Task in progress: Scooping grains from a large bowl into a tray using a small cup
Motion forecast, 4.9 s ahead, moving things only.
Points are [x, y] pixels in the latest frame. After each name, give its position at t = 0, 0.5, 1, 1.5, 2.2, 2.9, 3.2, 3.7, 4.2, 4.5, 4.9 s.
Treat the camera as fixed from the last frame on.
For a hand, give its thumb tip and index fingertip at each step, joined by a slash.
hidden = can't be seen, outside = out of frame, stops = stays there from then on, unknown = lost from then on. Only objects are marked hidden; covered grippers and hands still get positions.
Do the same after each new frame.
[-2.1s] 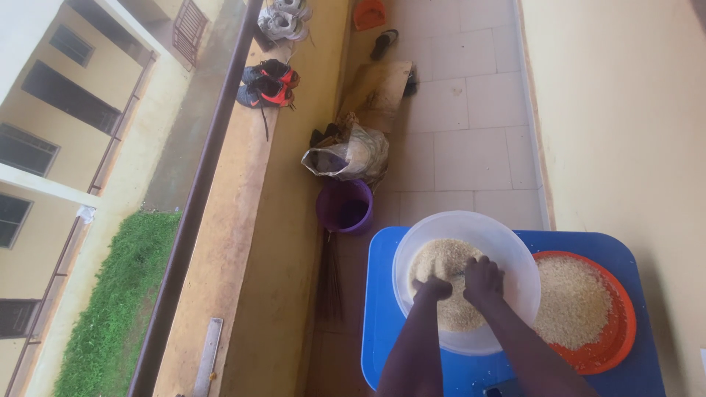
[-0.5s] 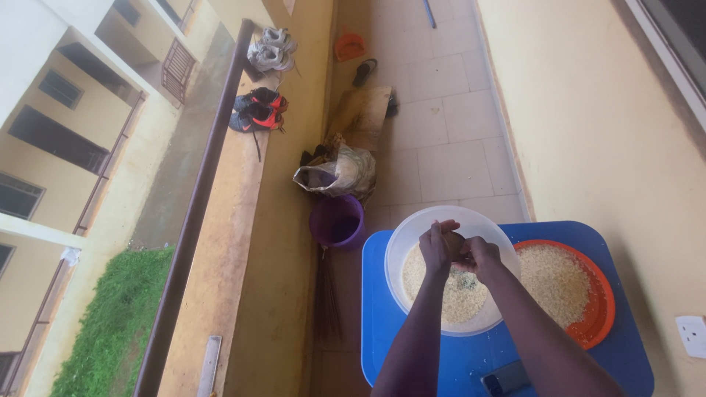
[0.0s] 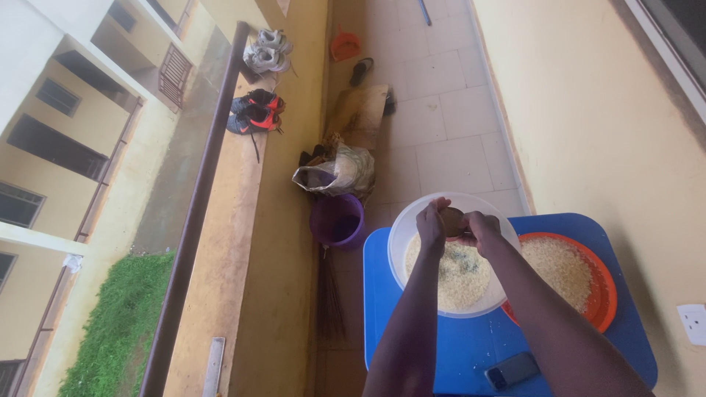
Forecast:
small red tin cup: [452, 223] [490, 231] [585, 253] [582, 257] [583, 249] [450, 240] [469, 246] [455, 236] [445, 244] [445, 237] [461, 239]
left hand: [434, 202]/[451, 200] [465, 203]/[485, 200] [574, 222]/[584, 232] [546, 272]/[540, 262] [565, 242]/[554, 234] [428, 243]/[428, 245] [423, 250]/[422, 254] [420, 234]/[427, 242] [417, 226]/[426, 228] [424, 216]/[445, 219] [445, 219]/[466, 220]
right hand: [462, 222]/[465, 224] [491, 226]/[490, 229] [589, 245]/[593, 250] [587, 278]/[593, 256] [595, 247]/[594, 247] [446, 242]/[464, 247] [458, 252]/[488, 248] [446, 244]/[466, 236] [447, 247]/[449, 249] [452, 241]/[451, 244] [471, 242]/[470, 247]

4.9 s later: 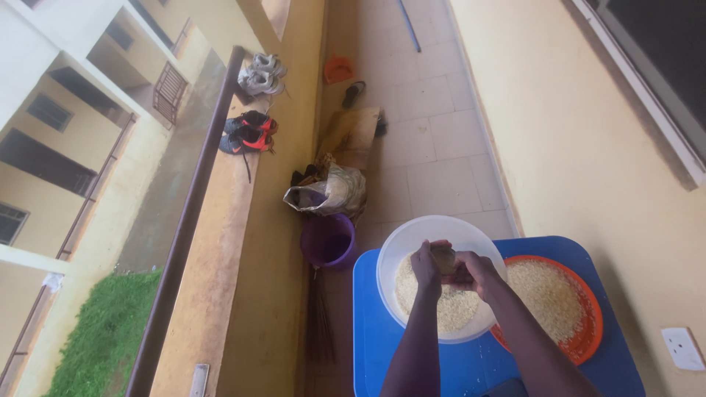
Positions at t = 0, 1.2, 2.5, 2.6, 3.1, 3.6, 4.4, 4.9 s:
small red tin cup: [445, 260] [564, 274] [576, 262] [555, 249] [447, 259] [450, 289] [445, 275] [434, 285]
left hand: [429, 241]/[449, 242] [551, 248]/[561, 254] [552, 251]/[562, 251] [533, 236]/[550, 236] [421, 262]/[424, 268] [436, 300]/[436, 299] [421, 290]/[421, 290] [413, 258]/[418, 272]
right hand: [454, 263]/[454, 268] [570, 266]/[574, 271] [585, 270]/[592, 265] [568, 256]/[569, 246] [441, 265]/[456, 256] [450, 298]/[461, 291] [447, 285]/[461, 270] [433, 280]/[435, 284]

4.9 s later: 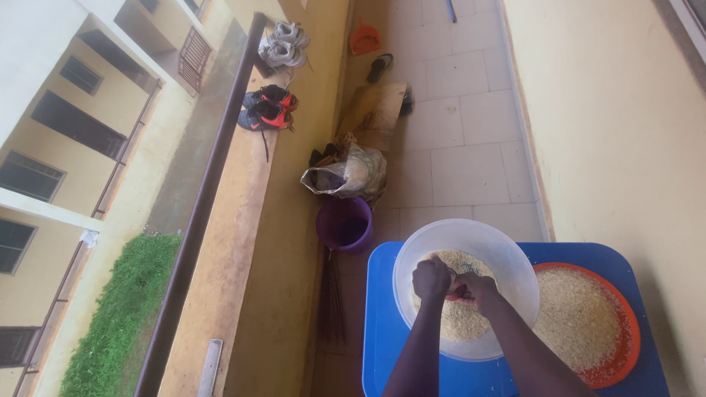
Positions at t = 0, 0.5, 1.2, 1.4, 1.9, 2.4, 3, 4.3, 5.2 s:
small red tin cup: [456, 288] [463, 269] [585, 262] [615, 284] [614, 306] [622, 307] [491, 269] [470, 287] [448, 290]
left hand: [435, 259]/[439, 273] [442, 248]/[464, 249] [567, 233]/[591, 239] [594, 265]/[600, 267] [569, 303]/[569, 290] [586, 294]/[585, 287] [467, 244]/[489, 245] [439, 288]/[437, 291] [424, 256]/[434, 266]
right hand: [455, 283]/[458, 287] [470, 275]/[471, 277] [588, 269]/[584, 269] [621, 277]/[624, 284] [620, 331]/[625, 303] [614, 328]/[641, 305] [501, 266]/[506, 255] [474, 298]/[473, 272] [454, 289]/[457, 289]

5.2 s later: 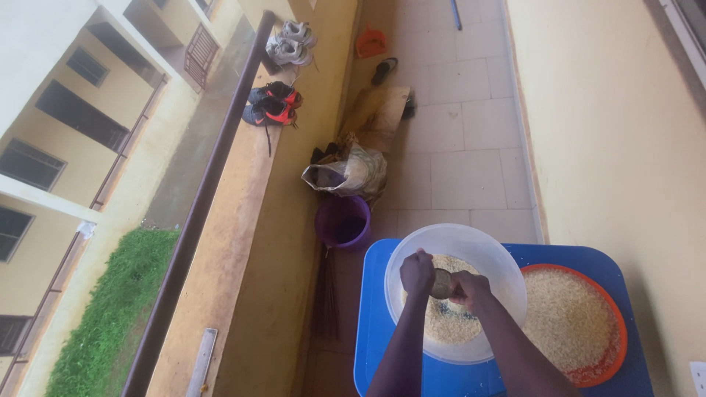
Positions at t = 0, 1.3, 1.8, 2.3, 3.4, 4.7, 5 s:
small red tin cup: [442, 285] [469, 255] [474, 257] [583, 281] [618, 307] [434, 263] [434, 284]
left hand: [420, 250]/[430, 261] [452, 230]/[468, 227] [457, 234]/[479, 234] [564, 250]/[573, 244] [559, 312]/[560, 298] [419, 247]/[419, 248] [422, 253]/[425, 260]
right hand: [448, 284]/[451, 284] [477, 256]/[478, 253] [485, 259]/[486, 259] [592, 287]/[593, 276] [607, 324]/[639, 312] [427, 268]/[443, 256] [436, 293]/[436, 279]

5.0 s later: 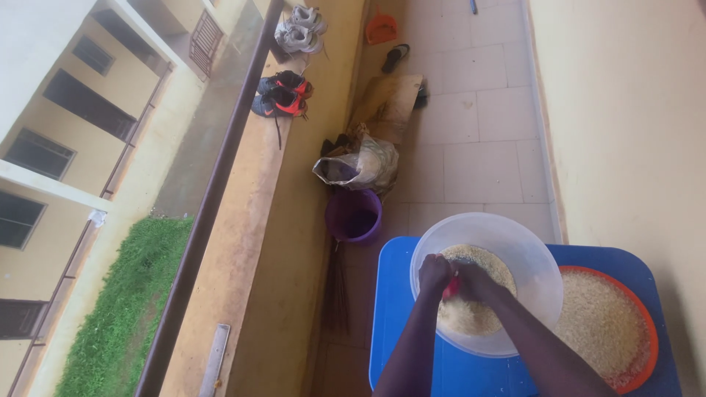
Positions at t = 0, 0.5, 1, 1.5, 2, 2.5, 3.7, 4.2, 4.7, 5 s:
small red tin cup: [450, 285] [473, 278] [461, 312] [462, 271] [499, 269] [544, 277] [652, 315] [671, 320] [596, 259] [497, 265]
left hand: [439, 253]/[441, 260] [442, 256]/[442, 266] [442, 247]/[441, 257] [442, 234]/[453, 239] [482, 243]/[507, 247] [521, 248]/[551, 252] [594, 301]/[587, 299] [614, 298]/[602, 295] [536, 249]/[551, 247] [457, 248]/[458, 246]
right hand: [452, 293]/[452, 279] [476, 265]/[477, 272] [445, 306]/[457, 307] [469, 272]/[468, 272] [504, 267]/[502, 270] [548, 276]/[543, 280] [648, 342]/[672, 314] [661, 339]/[696, 324] [600, 273]/[626, 255] [487, 270]/[514, 264]

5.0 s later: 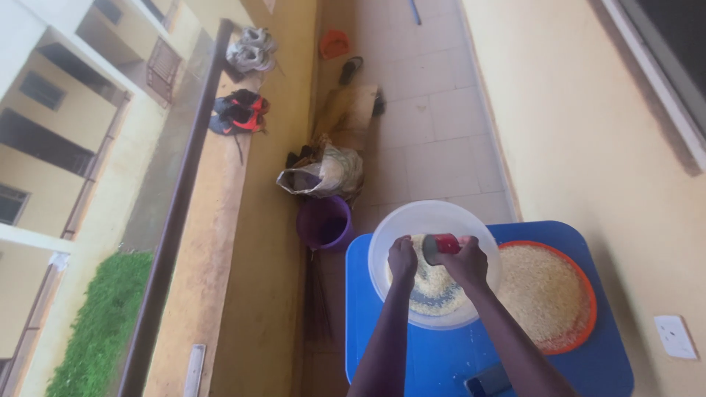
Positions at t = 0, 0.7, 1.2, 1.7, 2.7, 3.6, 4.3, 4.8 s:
small red tin cup: [440, 247] [404, 243] [407, 293] [428, 278] [501, 239] [565, 270] [566, 266] [461, 240]
left hand: [406, 238]/[409, 236] [384, 238]/[388, 247] [382, 234]/[389, 244] [404, 237]/[425, 240] [474, 218]/[493, 215] [518, 260]/[525, 266] [537, 259]/[545, 260] [437, 235]/[447, 232]
right hand: [431, 252]/[455, 245] [404, 251]/[419, 239] [414, 294]/[409, 286] [431, 269]/[430, 269] [513, 239]/[509, 232] [562, 290]/[581, 267] [565, 269]/[592, 265] [465, 251]/[480, 226]

